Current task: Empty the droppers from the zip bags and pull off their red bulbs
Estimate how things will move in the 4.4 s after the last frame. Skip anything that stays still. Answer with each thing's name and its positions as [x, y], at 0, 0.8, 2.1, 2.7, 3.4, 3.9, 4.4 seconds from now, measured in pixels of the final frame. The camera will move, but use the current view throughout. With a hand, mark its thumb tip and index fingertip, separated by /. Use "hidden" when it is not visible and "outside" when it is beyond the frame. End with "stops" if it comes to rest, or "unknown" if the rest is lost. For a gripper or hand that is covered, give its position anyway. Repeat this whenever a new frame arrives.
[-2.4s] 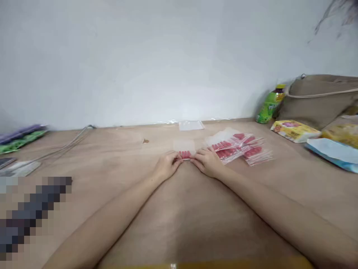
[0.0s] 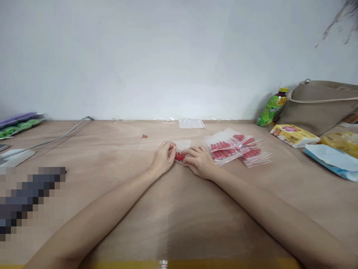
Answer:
clear zip bag: [181, 152] [180, 160] [176, 158] [173, 156] [159, 154] stops
bunch of red-bulb droppers: hidden hidden [186, 153] [188, 152] [197, 149] [199, 149] [203, 149]
left hand: [174, 148]/[175, 151] [179, 162]/[178, 154] [173, 161]/[174, 153] [166, 158]/[169, 152] [156, 147]/[160, 144] [164, 158]/[167, 149] [162, 153]/[166, 146]
right hand: [185, 163]/[184, 165] [193, 157]/[190, 157] [186, 156]/[185, 157] [189, 155]/[186, 150] [197, 157]/[198, 155] [193, 157]/[203, 154] [172, 157]/[172, 158]

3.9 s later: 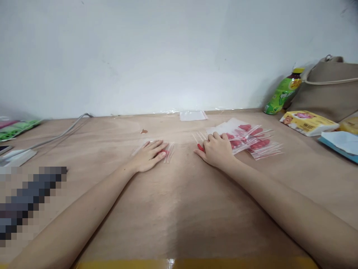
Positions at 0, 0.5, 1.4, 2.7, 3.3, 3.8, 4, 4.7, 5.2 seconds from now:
clear zip bag: [159, 151] [157, 149] [155, 149] [134, 141] [119, 152] [123, 150] stops
clear zip bag: hidden [235, 138] [235, 138] [235, 138] [227, 141] [214, 114] [181, 144] [170, 158] [170, 158]
bunch of red-bulb droppers: hidden [164, 153] [170, 147] [194, 143] stops
left hand: [165, 153]/[168, 143] [163, 148]/[167, 141] [162, 148]/[163, 137] [143, 141]/[139, 134] [152, 142]/[150, 138] [154, 140]/[154, 134] [150, 135]/[152, 131] [178, 149]/[187, 148] [181, 151]/[186, 155]
right hand: [195, 150]/[206, 147] [173, 152]/[174, 153] [171, 150]/[167, 150] [189, 148]/[195, 146] [229, 145]/[226, 140] [232, 108]/[234, 109] [197, 137]/[200, 137] [188, 155]/[189, 155] [186, 156]/[185, 158]

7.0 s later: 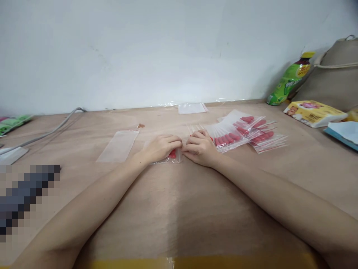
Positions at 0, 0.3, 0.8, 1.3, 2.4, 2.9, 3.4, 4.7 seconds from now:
bunch of red-bulb droppers: hidden hidden hidden hidden hidden hidden [172, 149] [182, 141]
left hand: [178, 147]/[179, 149] [179, 145]/[183, 145] [180, 146]/[184, 144] [180, 147]/[182, 151] [179, 150]/[179, 156] [173, 144]/[176, 141] [168, 158]/[169, 140] [167, 154]/[169, 141]
right hand: [183, 149]/[184, 152] [184, 149]/[187, 153] [184, 150]/[184, 153] [183, 151]/[183, 153] [183, 150]/[183, 155] [184, 151]/[179, 149] [175, 160]/[181, 152] [183, 142]/[184, 139]

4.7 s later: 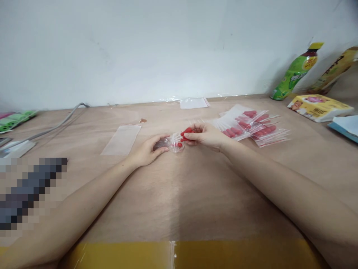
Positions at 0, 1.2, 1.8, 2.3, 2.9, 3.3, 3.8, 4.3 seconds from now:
clear zip bag: [169, 143] [164, 136] [166, 147] [166, 146] [156, 148] [127, 135] [122, 135] [115, 136]
clear zip bag: [230, 129] [230, 129] [230, 129] [230, 129] [230, 129] [227, 133] [227, 132] [209, 131]
bunch of red-bulb droppers: [184, 134] [200, 128] [199, 128] stops
red-bulb dropper: hidden [166, 135] [171, 146] [192, 124] [182, 128] stops
left hand: [169, 148]/[171, 136] [162, 142]/[163, 131] [165, 156]/[170, 138] [163, 157]/[167, 142] [155, 144]/[148, 142] [123, 133]/[117, 131] [119, 131]/[116, 132] [154, 132]/[153, 126]
right hand: [185, 136]/[186, 133] [199, 130]/[199, 130] [179, 143]/[180, 144] [198, 120]/[200, 119] [194, 132]/[199, 134] [226, 121]/[236, 116] [231, 124]/[235, 124] [211, 114]/[215, 116]

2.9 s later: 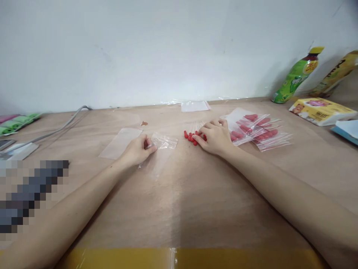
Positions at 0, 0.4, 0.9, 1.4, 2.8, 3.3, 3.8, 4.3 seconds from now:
clear zip bag: [157, 152] [129, 138] [123, 137] [118, 139] stops
clear zip bag: [237, 135] [228, 136] [228, 136] [210, 136] [157, 160] [162, 160] [166, 155] [167, 162]
clear zip bag: [246, 120] hidden hidden hidden hidden [228, 125] [235, 124] [235, 124]
left hand: [156, 147]/[149, 145] [124, 136]/[118, 134] [120, 134]/[117, 134] [156, 136]/[154, 129] [153, 152]/[156, 145] [171, 169]/[177, 154] [185, 166]/[182, 140] [179, 150]/[186, 151]
right hand: [195, 135]/[200, 137] [227, 125]/[237, 119] [232, 128]/[236, 127] [212, 118]/[217, 120] unknown

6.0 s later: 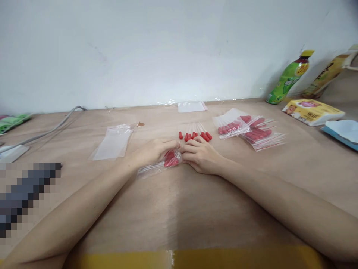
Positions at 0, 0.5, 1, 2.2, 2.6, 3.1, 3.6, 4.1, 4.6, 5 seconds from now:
clear zip bag: [164, 161] [171, 159] [170, 157] [173, 158] [173, 157] [174, 157] [173, 157] [172, 159] [172, 158] [174, 158]
bunch of red-bulb droppers: hidden hidden [176, 155] [187, 152] [212, 127] [214, 128] [213, 130] [212, 132] [212, 132] hidden
bunch of red-bulb droppers: hidden hidden hidden hidden [180, 157] [180, 156] [180, 156] [183, 158] [187, 149] [201, 139]
left hand: [173, 149]/[178, 153] [176, 162]/[179, 149] [172, 167]/[171, 144] [173, 165]/[172, 149] [173, 165]/[173, 150] [173, 165]/[172, 150] [173, 165]/[172, 149] [173, 166]/[174, 150] [173, 167]/[174, 149] [167, 159]/[174, 148]
right hand: [184, 159]/[183, 162] [183, 155]/[178, 155] [182, 159]/[174, 152] [194, 155]/[188, 142] [216, 122]/[216, 117] [217, 133]/[206, 128] [191, 149]/[188, 151] [181, 166]/[180, 161] [184, 154]/[186, 150] [200, 139]/[200, 137]

